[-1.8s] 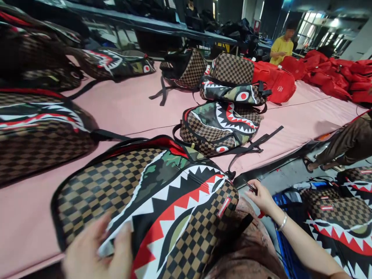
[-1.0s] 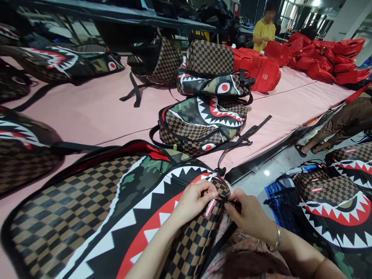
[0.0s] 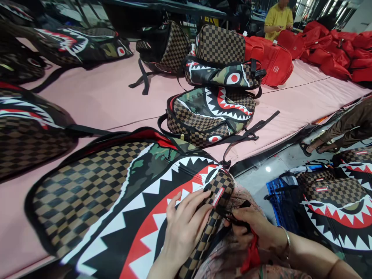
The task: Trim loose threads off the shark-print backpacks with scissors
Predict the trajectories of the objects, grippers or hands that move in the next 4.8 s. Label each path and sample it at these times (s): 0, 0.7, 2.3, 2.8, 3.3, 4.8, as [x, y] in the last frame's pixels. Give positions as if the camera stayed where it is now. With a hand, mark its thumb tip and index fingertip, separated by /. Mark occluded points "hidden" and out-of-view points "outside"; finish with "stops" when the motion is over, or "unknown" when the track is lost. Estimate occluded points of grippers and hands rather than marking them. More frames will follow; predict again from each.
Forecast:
checkered shark-print backpack: [129, 201] [124, 203] [128, 202] [124, 210] [111, 220] [99, 226]
small thread scissors with red ribbon: [232, 219] [234, 208] [230, 179] [218, 196] [218, 197] [221, 185]
right hand: [233, 211]/[228, 224] [235, 218]/[235, 205] [231, 179]/[227, 180] [221, 189]/[219, 190] [224, 190]/[221, 191] [223, 182]/[221, 183]

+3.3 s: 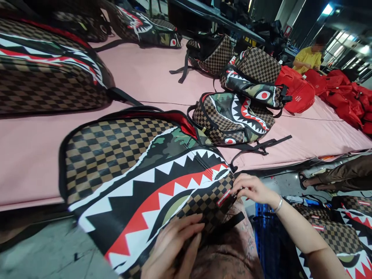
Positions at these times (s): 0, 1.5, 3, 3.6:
checkered shark-print backpack: [145, 182] [139, 184] [136, 187] [136, 188]
small thread scissors with red ribbon: [228, 198] [231, 187] [229, 188] [228, 189]
left hand: [199, 240]/[204, 232] [214, 225]/[221, 226] [210, 230]/[217, 231] [210, 230]/[218, 231]

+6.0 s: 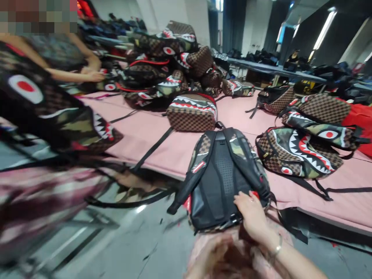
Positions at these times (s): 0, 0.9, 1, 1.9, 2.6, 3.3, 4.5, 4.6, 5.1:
checkered shark-print backpack: [223, 178] [228, 184] [234, 184] [240, 184] [241, 183] [240, 182] [237, 185] stops
small thread scissors with red ribbon: [251, 195] [244, 201] [243, 201] [226, 223] [223, 225] [221, 204] [213, 212] stops
left hand: [233, 240]/[234, 237] [197, 218]/[196, 214] [206, 223]/[205, 218] [212, 228]/[208, 225] [214, 231]/[208, 226] [218, 229]/[209, 218] [203, 222]/[207, 215] stops
right hand: [244, 211]/[231, 205] [243, 206]/[239, 197] [242, 206]/[237, 194] [238, 224]/[228, 218] [231, 225]/[223, 218] [211, 209]/[212, 207] [219, 213]/[215, 209] [220, 213]/[216, 211] [217, 214]/[213, 211]

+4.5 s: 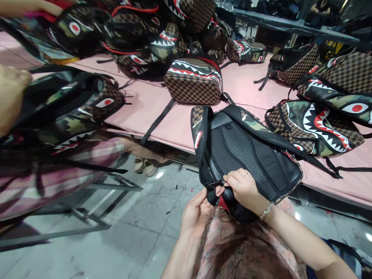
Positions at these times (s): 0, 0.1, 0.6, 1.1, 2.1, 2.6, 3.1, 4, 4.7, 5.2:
small thread scissors with red ribbon: [220, 183] [219, 183] [217, 184] [221, 194] [224, 196] [225, 200] [227, 188] [221, 193] [214, 193] [200, 179]
left hand: [210, 191]/[214, 185] [209, 190]/[213, 185] [209, 190]/[215, 185] [213, 194]/[212, 189] [211, 194]/[215, 194] [218, 200]/[215, 193] [214, 192]/[212, 196] [211, 191]/[208, 191] [208, 196]/[204, 189] [205, 187]/[198, 181]
right hand: [226, 184]/[222, 180] [227, 184]/[222, 181] [223, 184]/[219, 182] [219, 195]/[214, 193] [227, 192]/[225, 197] [225, 195]/[221, 200] [221, 194]/[224, 188] [224, 196]/[225, 197] [216, 191]/[208, 188] [207, 179]/[199, 180]

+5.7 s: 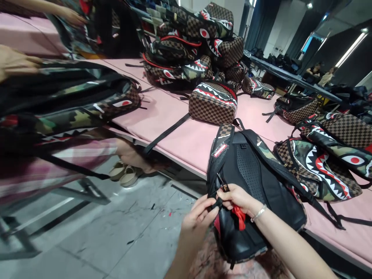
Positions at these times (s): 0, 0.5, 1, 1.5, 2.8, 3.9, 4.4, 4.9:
checkered shark-print backpack: [253, 190] [248, 187] [248, 185] [250, 188] [255, 186] [261, 190] [263, 189] [269, 196]
small thread scissors with red ribbon: [223, 184] [224, 189] [226, 190] [224, 207] [223, 219] [248, 228] [244, 220] [247, 233]
left hand: [217, 210]/[215, 205] [219, 207]/[217, 211] [217, 207]/[219, 212] [207, 212]/[208, 211] [210, 217]/[209, 214] [197, 209]/[198, 202] [217, 262]/[214, 238] unknown
right hand: [212, 193]/[225, 198] [212, 196]/[222, 203] [213, 196]/[223, 204] [229, 209]/[227, 211] [219, 218]/[219, 226] [243, 227]/[241, 232] [247, 224]/[243, 228] [251, 234]/[243, 236]

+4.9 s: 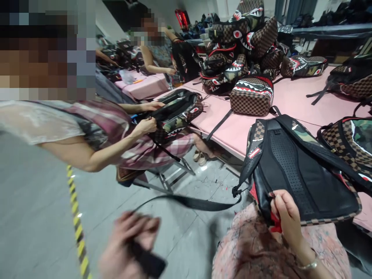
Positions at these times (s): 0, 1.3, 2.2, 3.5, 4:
checkered shark-print backpack: [296, 172] [298, 169] [298, 169] [297, 167] [287, 162]
small thread scissors with red ribbon: [272, 197] [254, 199] [258, 205] [264, 200] outside
right hand: [275, 197]/[270, 199] [260, 206]/[255, 197] [256, 208]/[251, 196] [269, 203]/[264, 203] [371, 181]/[368, 176]

